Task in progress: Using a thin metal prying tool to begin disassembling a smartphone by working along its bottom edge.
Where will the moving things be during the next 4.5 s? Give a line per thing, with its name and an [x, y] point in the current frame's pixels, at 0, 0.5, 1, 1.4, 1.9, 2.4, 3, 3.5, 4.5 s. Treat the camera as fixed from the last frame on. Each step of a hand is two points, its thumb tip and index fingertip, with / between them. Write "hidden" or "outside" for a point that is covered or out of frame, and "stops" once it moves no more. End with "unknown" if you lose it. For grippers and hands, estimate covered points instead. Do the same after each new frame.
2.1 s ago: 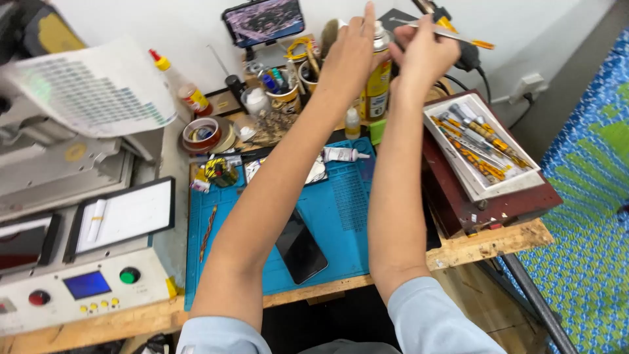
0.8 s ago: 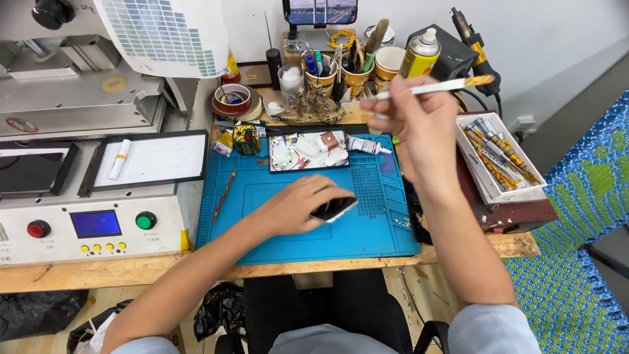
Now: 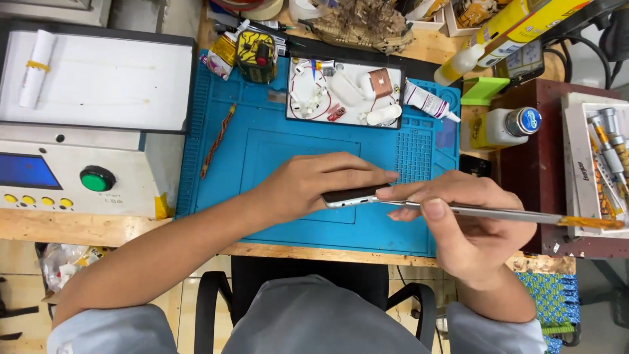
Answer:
black smartphone with silver edge: [352, 195] [356, 198] [356, 197] [358, 198] [353, 182] stops
thin metal prying tool with orange taped end: [496, 213] [481, 224] [473, 233] [470, 252] [483, 224] [481, 217] [480, 221] [478, 237] [482, 230]
left hand: [349, 181]/[387, 178] [360, 192]/[387, 179] [352, 184]/[387, 176] [358, 186]/[388, 175] [361, 203]/[371, 192] [366, 202]/[367, 186] [364, 199]/[372, 192] [364, 197]/[373, 191] [365, 203]/[369, 194]
right hand: [422, 196]/[408, 211] [418, 205]/[414, 210] [413, 207]/[408, 210] [405, 222]/[393, 229] [411, 202]/[403, 201] [423, 194]/[407, 198] [419, 195]/[406, 201] [412, 204]/[399, 210] [422, 198]/[410, 204]

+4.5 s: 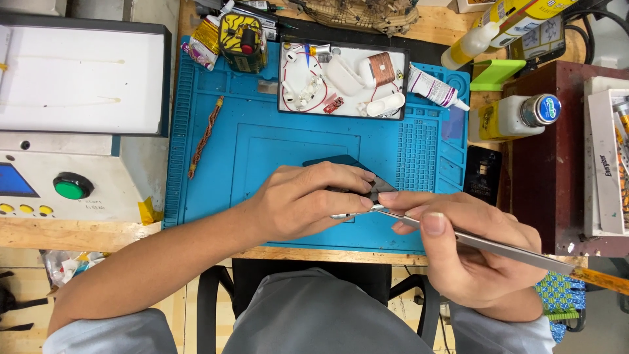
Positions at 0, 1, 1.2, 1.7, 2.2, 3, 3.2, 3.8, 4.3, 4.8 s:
thin metal prying tool with orange taped end: [496, 249] [499, 256] [496, 258] [494, 274] [501, 278] [501, 232] [502, 238] [498, 251] [501, 270] [499, 248]
right hand: [426, 211]/[413, 214] [438, 221]/[429, 222] [435, 222]/[428, 223] [428, 231]/[417, 228] [428, 241]/[421, 230] [433, 202]/[414, 207] [435, 206]/[411, 216] [424, 214]/[410, 214] [434, 225]/[418, 231] [430, 213]/[413, 214]

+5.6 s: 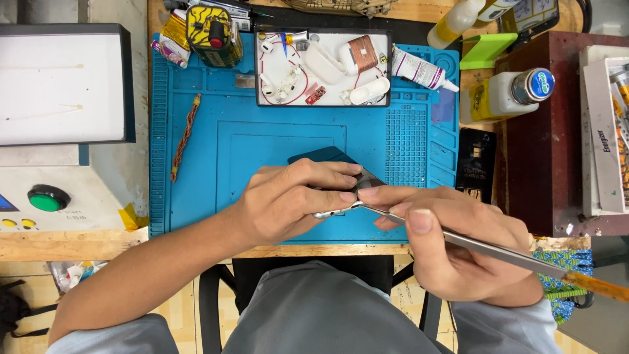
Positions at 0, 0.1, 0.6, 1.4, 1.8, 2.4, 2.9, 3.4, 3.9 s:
thin metal prying tool with orange taped end: [491, 251] [481, 271] [482, 221] [482, 231] [494, 204] [489, 231] [472, 270] [495, 235] [490, 242]
right hand: [411, 211]/[399, 213] [410, 220]/[398, 230] [411, 197]/[394, 197] [405, 204]/[392, 198] [415, 189]/[395, 191] [411, 201]/[399, 207] [410, 229]/[400, 228] [427, 203]/[413, 209] [420, 210]/[403, 209]

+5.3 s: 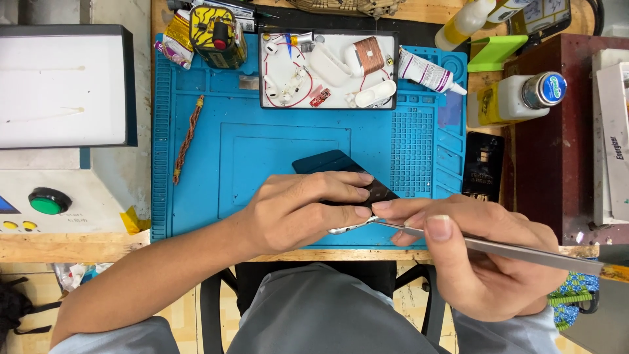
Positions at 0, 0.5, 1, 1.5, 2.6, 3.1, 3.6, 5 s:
thin metal prying tool with orange taped end: [506, 251] [493, 281] [507, 257] [508, 254] [501, 247] [497, 264] [496, 235] [495, 238]
right hand: [430, 216]/[415, 224] [423, 247]/[407, 233] [433, 223]/[417, 225] [432, 217]/[417, 225] [417, 221]/[400, 218] [418, 226]/[399, 225] [420, 212]/[403, 215] [416, 212]/[400, 214]

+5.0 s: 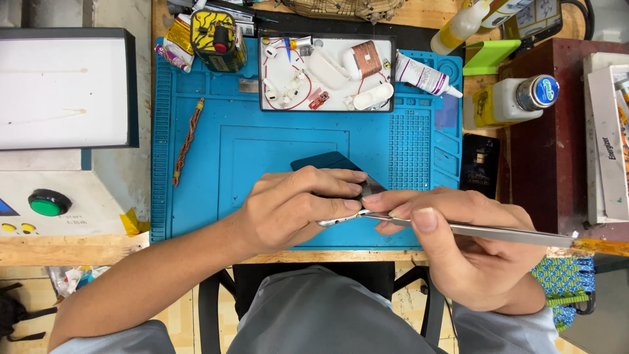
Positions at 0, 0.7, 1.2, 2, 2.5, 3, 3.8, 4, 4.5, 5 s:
black smartphone with silver edge: [339, 190] [343, 191] [345, 191] [350, 190] stops
thin metal prying tool with orange taped end: [491, 233] [500, 271] [496, 260] [495, 249] [499, 265] [503, 258] [499, 260] [496, 240] [490, 218] [484, 201]
right hand: [415, 209]/[399, 211] [430, 233]/[417, 229] [428, 220]/[411, 225] [432, 211]/[411, 219] [434, 223]/[414, 225] [429, 216]/[413, 224] [428, 217]/[412, 226] [422, 214]/[406, 226] [423, 201]/[406, 206] [427, 188]/[405, 204]

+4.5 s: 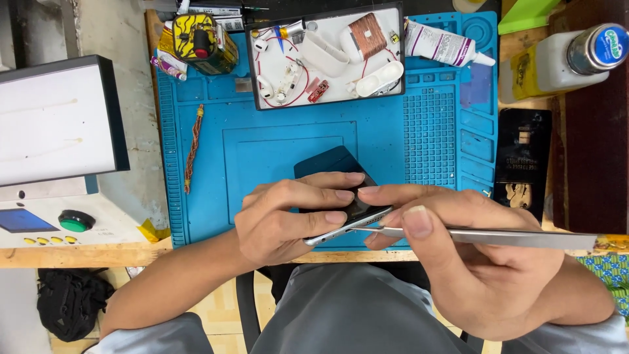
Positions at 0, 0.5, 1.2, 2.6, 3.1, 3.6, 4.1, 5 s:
black smartphone with silver edge: [339, 197] [335, 198] [339, 215] [296, 185] [306, 174] [314, 165] [281, 201] [303, 210]
thin metal prying tool with orange taped end: [501, 237] [495, 213] [513, 179] [360, 240] [302, 314] outside hidden [499, 297]
left hand: [339, 235]/[339, 212] [336, 230]/[336, 215] [355, 232]/[354, 218] [318, 188]/[305, 173] unknown
right hand: [414, 215]/[397, 219] [420, 198]/[398, 215] [428, 157]/[398, 182] [351, 248]/[355, 238] [261, 350]/outside outside unknown

